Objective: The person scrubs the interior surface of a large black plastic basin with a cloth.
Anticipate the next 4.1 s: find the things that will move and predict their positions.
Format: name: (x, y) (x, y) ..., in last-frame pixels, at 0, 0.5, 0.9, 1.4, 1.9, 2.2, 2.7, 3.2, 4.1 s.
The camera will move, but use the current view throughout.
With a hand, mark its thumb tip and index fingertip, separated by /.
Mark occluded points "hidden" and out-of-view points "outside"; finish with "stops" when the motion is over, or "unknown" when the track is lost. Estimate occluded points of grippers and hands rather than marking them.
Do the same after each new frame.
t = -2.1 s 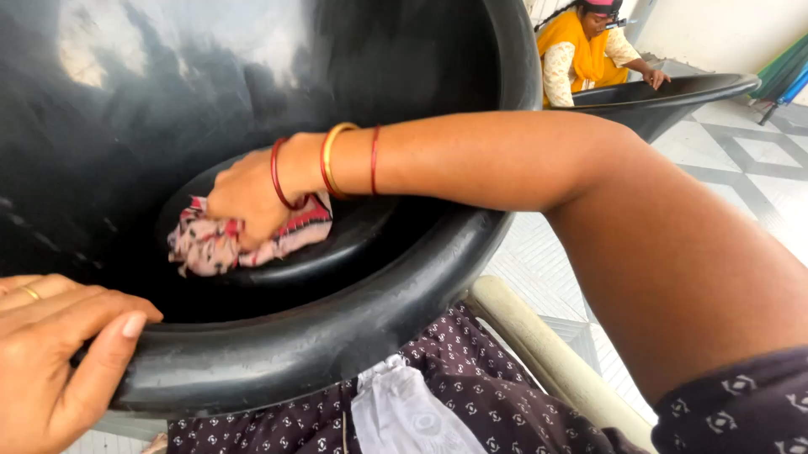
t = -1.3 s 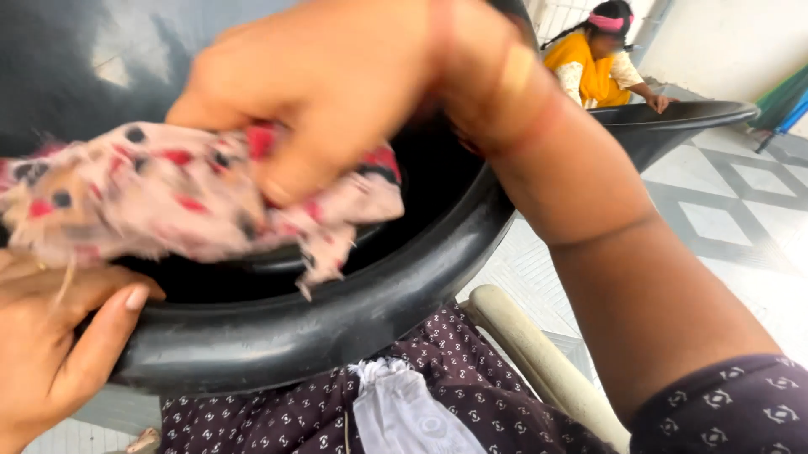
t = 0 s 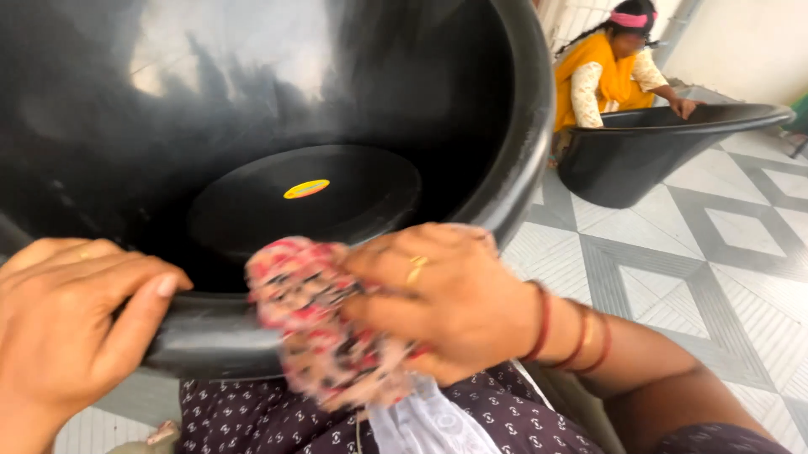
pink and red patterned cloth: (335, 322) (439, 162) (343, 303) (477, 96) (266, 331) (431, 157) (468, 122) (405, 226) (268, 328)
large black plastic basin: (278, 151) (267, 152) (269, 153) (264, 150) (253, 143) (237, 149) (241, 152) (233, 157) (245, 149)
left hand: (181, 270)/(177, 281) (155, 269)/(161, 278) (174, 279)/(171, 280) (175, 259)/(168, 272) (176, 266)/(160, 270) (175, 267)/(167, 274) (172, 284)/(168, 288) (309, 333)/(273, 274) (316, 390)/(226, 233)
right hand: (385, 359)/(352, 310) (482, 186)/(466, 142) (394, 339)/(367, 284) (513, 113)/(515, 85) (319, 374)/(274, 319) (477, 170)/(461, 130) (494, 129)/(500, 109) (436, 245)/(435, 204) (308, 356)/(250, 288)

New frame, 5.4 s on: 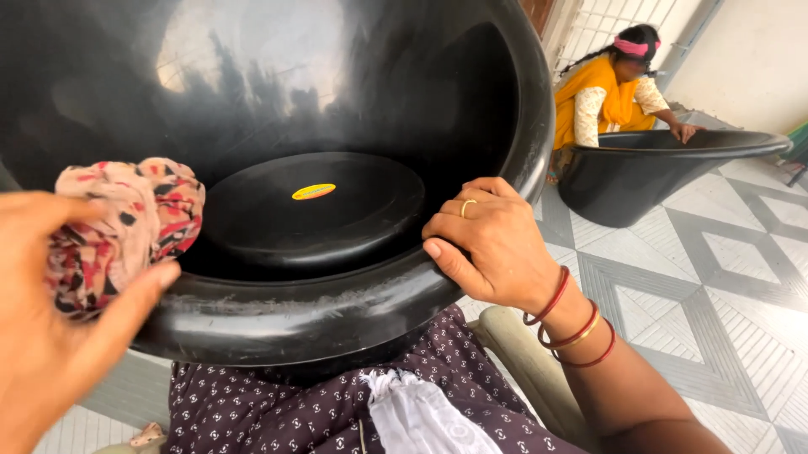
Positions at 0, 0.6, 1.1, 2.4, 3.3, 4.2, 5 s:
pink and red patterned cloth: (124, 233) (12, 151) outside (193, 256) (237, 246) (131, 243) (123, 232)
large black plastic basin: (284, 151) (263, 162) (261, 164) (285, 159) (311, 153) (302, 152) (251, 157)
left hand: (157, 267)/(79, 219) (37, 174)/outside outside (208, 323)/(209, 288) (238, 296)/(246, 260) (129, 263)/(147, 219) (119, 245)/(120, 192)
right hand: (426, 248)/(430, 242) (426, 241)/(429, 237) (421, 239)/(424, 236) (429, 239)/(427, 235) (431, 229)/(426, 225) (467, 232)/(449, 219) (466, 235)/(447, 206)

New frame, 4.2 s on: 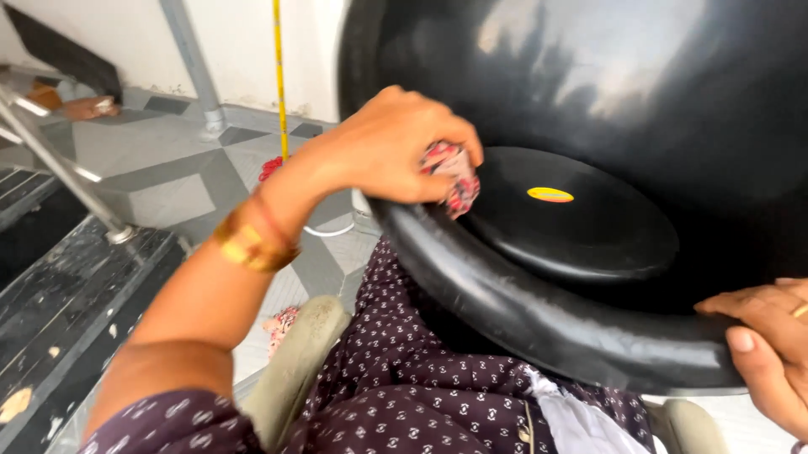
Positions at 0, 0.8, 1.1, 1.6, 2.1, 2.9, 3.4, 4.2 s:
pink and red patterned cloth: (449, 174) (465, 165) (523, 207) (548, 215) (524, 228) outside (786, 268) outside
large black plastic basin: (581, 158) (573, 147) (568, 137) (606, 125) (605, 124) (565, 122) stops
left hand: (443, 188)/(466, 161) (459, 173)/(479, 136) (509, 227)/(538, 180) (536, 234)/(567, 183) (510, 272)/(566, 106) (534, 283)/(512, 233) (547, 278)/(516, 232) (504, 282)/(494, 237)
right hand: (734, 322)/(709, 296) (773, 325)/(755, 283) (739, 354)/(748, 285) (708, 372)/(736, 263) (543, 331)/(536, 240) outside outside/(787, 225) outside

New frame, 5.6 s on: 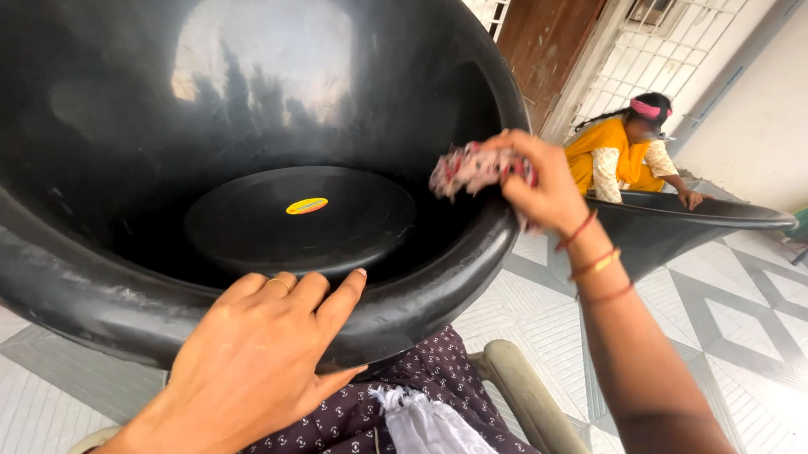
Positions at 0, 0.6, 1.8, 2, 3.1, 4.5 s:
pink and red patterned cloth: (482, 173) (492, 147) (455, 238) (455, 236) (301, 231) (220, 252)
left hand: (363, 373)/(352, 274) (353, 370)/(383, 268) (354, 370)/(369, 263) (356, 364)/(373, 263) (318, 385)/(354, 287) (307, 350)/(354, 281)
right hand: (508, 181)/(489, 150) (529, 156)/(519, 125) (498, 267)/(475, 232) (495, 246)/(474, 213) (280, 240)/(246, 215) (193, 255)/(177, 242)

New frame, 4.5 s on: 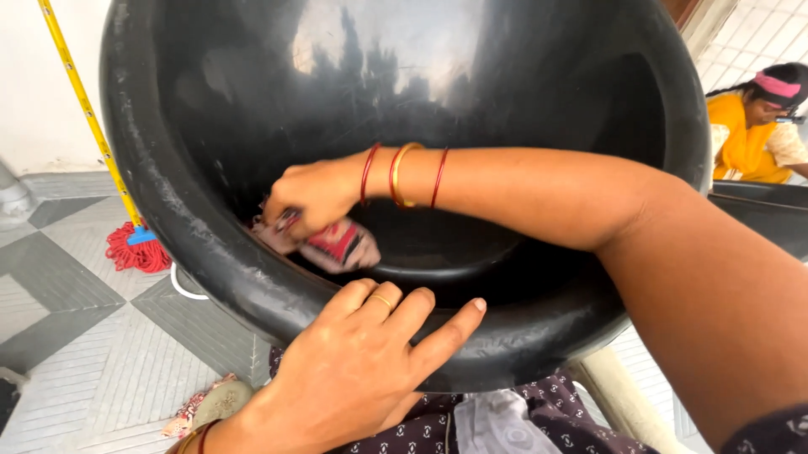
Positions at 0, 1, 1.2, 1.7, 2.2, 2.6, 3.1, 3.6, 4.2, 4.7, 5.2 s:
pink and red patterned cloth: (318, 240) (336, 244) (353, 256) (402, 176) (424, 228) (391, 181) (450, 225) (356, 217) (444, 200) (304, 235) (314, 249)
large black plastic basin: (404, 174) (418, 166) (435, 169) (443, 162) (419, 163) (433, 163) (429, 160) (425, 160) (467, 154) (429, 165) (423, 166)
left hand: (417, 364)/(478, 302) (417, 392)/(481, 306) (420, 384)/(482, 311) (426, 390)/(485, 313) (407, 399)/(475, 310) (409, 396)/(478, 310) (404, 404)/(474, 307) (391, 401)/(460, 304) (454, 425)/(449, 291) (201, 245)/(225, 200) (267, 259)/(255, 226)
right hand: (295, 242)/(281, 226) (324, 259)/(288, 243) (321, 284)/(278, 277) (411, 185)/(399, 180) (389, 228)/(383, 221) (384, 185)/(371, 174) (423, 226)/(417, 230) (337, 219)/(318, 199) (412, 203)/(405, 201) (295, 230)/(256, 214) (291, 246)/(270, 240)

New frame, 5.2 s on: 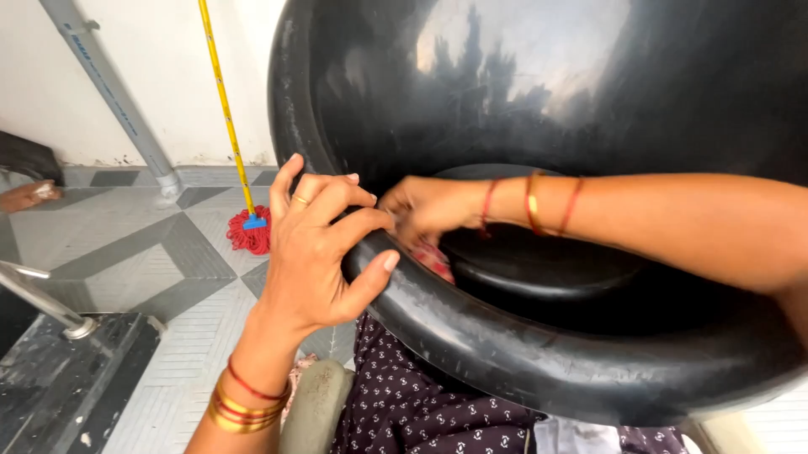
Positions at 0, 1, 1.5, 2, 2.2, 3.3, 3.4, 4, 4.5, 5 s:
pink and red patterned cloth: (423, 252) (523, 63) (480, 84) (630, 11) (589, 30) (530, 91) (515, 99) (423, 170) (545, 160) (422, 204)
large black plastic basin: (549, 183) (537, 145) (547, 145) (543, 145) (539, 151) (556, 153) (557, 153) (536, 159) (521, 163) (529, 162)
left hand: (396, 258)/(387, 228) (404, 293)/(392, 245) (408, 287)/(395, 244) (403, 285)/(395, 242) (401, 283)/(393, 241) (394, 271)/(394, 239) (393, 271)/(393, 237) (394, 264)/(395, 253) (387, 261)/(397, 244) (396, 261)/(403, 247)
right hand: (403, 248)/(385, 240) (517, 90)/(513, 69) (461, 112)/(456, 87) outside (566, 56)/(566, 41) (507, 103)/(512, 84) (488, 109)/(495, 95) (414, 183)/(393, 179) (539, 167)/(551, 172) (408, 213)/(386, 225)

